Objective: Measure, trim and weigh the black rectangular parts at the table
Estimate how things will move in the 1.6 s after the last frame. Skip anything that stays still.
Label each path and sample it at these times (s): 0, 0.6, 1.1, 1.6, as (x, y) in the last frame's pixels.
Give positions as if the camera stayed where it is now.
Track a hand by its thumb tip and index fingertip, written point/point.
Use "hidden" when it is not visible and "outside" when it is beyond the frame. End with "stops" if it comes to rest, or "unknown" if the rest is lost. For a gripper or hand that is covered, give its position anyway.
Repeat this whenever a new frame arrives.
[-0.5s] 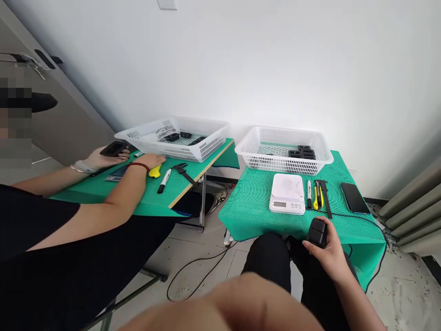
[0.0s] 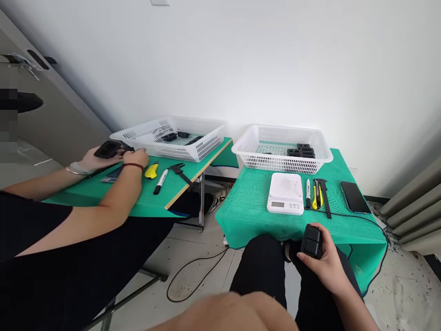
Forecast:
black rectangular plastic part: (312, 242) (324, 281) hidden hidden
right hand: (299, 250)/(309, 226) (306, 292)/(316, 252) (301, 296)/(305, 252) (299, 276)/(299, 252)

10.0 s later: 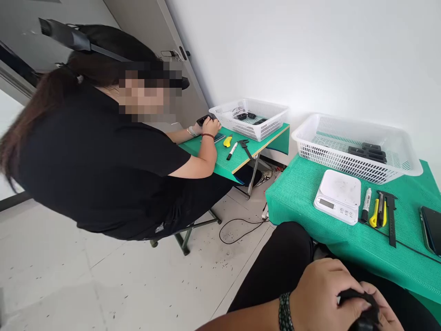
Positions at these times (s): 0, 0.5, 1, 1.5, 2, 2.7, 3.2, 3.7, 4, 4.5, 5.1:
black rectangular plastic part: (369, 315) (371, 315) (370, 279) (372, 281) (398, 232) (360, 224) (361, 224) (348, 219) (352, 216) (349, 227) (379, 253)
dark piece of sandpaper: (350, 296) (352, 301) (353, 281) (355, 260) (382, 226) hidden hidden hidden hidden hidden (355, 240)
left hand: (372, 309)/(367, 294) (368, 311)/(368, 297) (372, 289)/(372, 284) (369, 273)/(362, 262) (404, 243)/(399, 235) (369, 238)/(347, 233) (359, 237)/(345, 233) (356, 220)/(346, 213) (353, 217)/(353, 213) (347, 221)/(341, 232) (365, 239)/(356, 245)

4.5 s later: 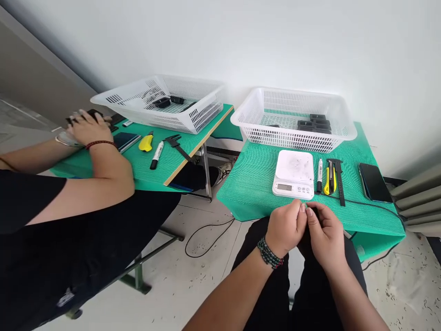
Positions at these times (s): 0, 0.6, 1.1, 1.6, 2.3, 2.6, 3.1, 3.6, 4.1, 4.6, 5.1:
black rectangular plastic part: (306, 211) (333, 228) (338, 267) (331, 276) (318, 291) (319, 286) (315, 286) (341, 276) (349, 238) (338, 262) (317, 277)
dark piece of sandpaper: hidden (312, 226) (324, 238) (339, 255) (317, 276) (309, 283) (309, 277) (326, 280) (318, 256) (308, 271) (305, 292)
left hand: (303, 206)/(300, 220) (320, 222)/(314, 228) (345, 255)/(361, 232) (348, 296)/(355, 251) (308, 270)/(316, 230) (298, 261)/(319, 249) (306, 254)/(324, 263) (323, 269)/(338, 259) (317, 258)/(319, 262) (318, 270)/(324, 238) (328, 293)/(335, 266)
right hand: (306, 210)/(303, 207) (341, 213)/(338, 204) (340, 242)/(330, 234) unknown

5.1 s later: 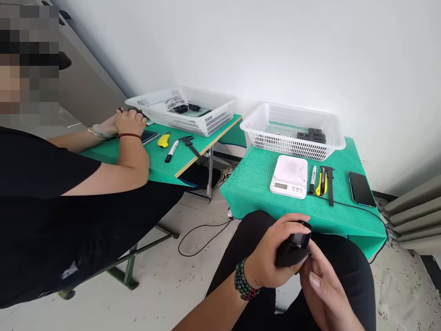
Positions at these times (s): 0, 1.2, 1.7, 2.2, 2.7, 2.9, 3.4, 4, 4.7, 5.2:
black rectangular plastic part: (298, 246) (296, 239) (288, 240) (289, 248) (304, 256) (309, 258) (323, 265) hidden hidden (292, 278)
dark piece of sandpaper: (287, 254) (282, 242) (278, 232) (279, 241) (295, 280) (305, 283) (303, 275) (294, 241) (300, 238) (285, 218)
left hand: (305, 257)/(312, 235) (283, 246)/(299, 219) (283, 228)/(301, 223) (284, 244)/(293, 236) (302, 282)/(309, 261) (307, 284)/(311, 250) (310, 277)/(313, 233) (299, 246)/(310, 219) (298, 241)/(301, 207) (284, 210)/(297, 203)
right hand: (312, 276)/(301, 239) (338, 289)/(302, 246) (322, 306)/(297, 250) (306, 259)/(296, 237) (303, 253)/(289, 239) (313, 252)/(294, 242) (335, 250)/(310, 239) (301, 249)/(289, 234) (310, 257)/(288, 241) (296, 310)/(278, 272)

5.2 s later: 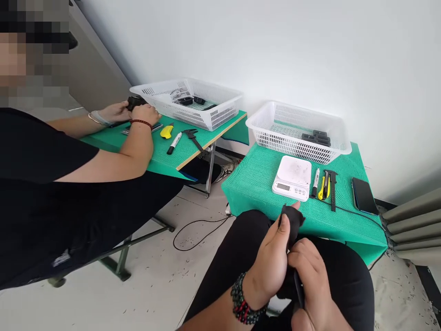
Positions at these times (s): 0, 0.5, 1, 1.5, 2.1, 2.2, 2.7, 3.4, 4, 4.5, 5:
black rectangular plastic part: (296, 285) (319, 268) (332, 266) (313, 289) (289, 320) (292, 315) (294, 291) (301, 281) (307, 276) (306, 301) (285, 315)
dark piece of sandpaper: (291, 222) (298, 237) (334, 271) (303, 254) (274, 228) (253, 208) (238, 194) (262, 160) (260, 163) stops
left hand: (290, 214)/(303, 207) (301, 244)/(313, 229) (340, 291)/(343, 243) (314, 278)/(321, 227) (265, 220)/(297, 209) (246, 202)/(271, 202) (240, 187)/(248, 201) (262, 172)/(263, 163) (298, 243)/(296, 253) outside/(318, 283) outside/(289, 274)
right hand: (302, 321)/(281, 277) (345, 240)/(309, 238) (352, 240)/(336, 251) unknown

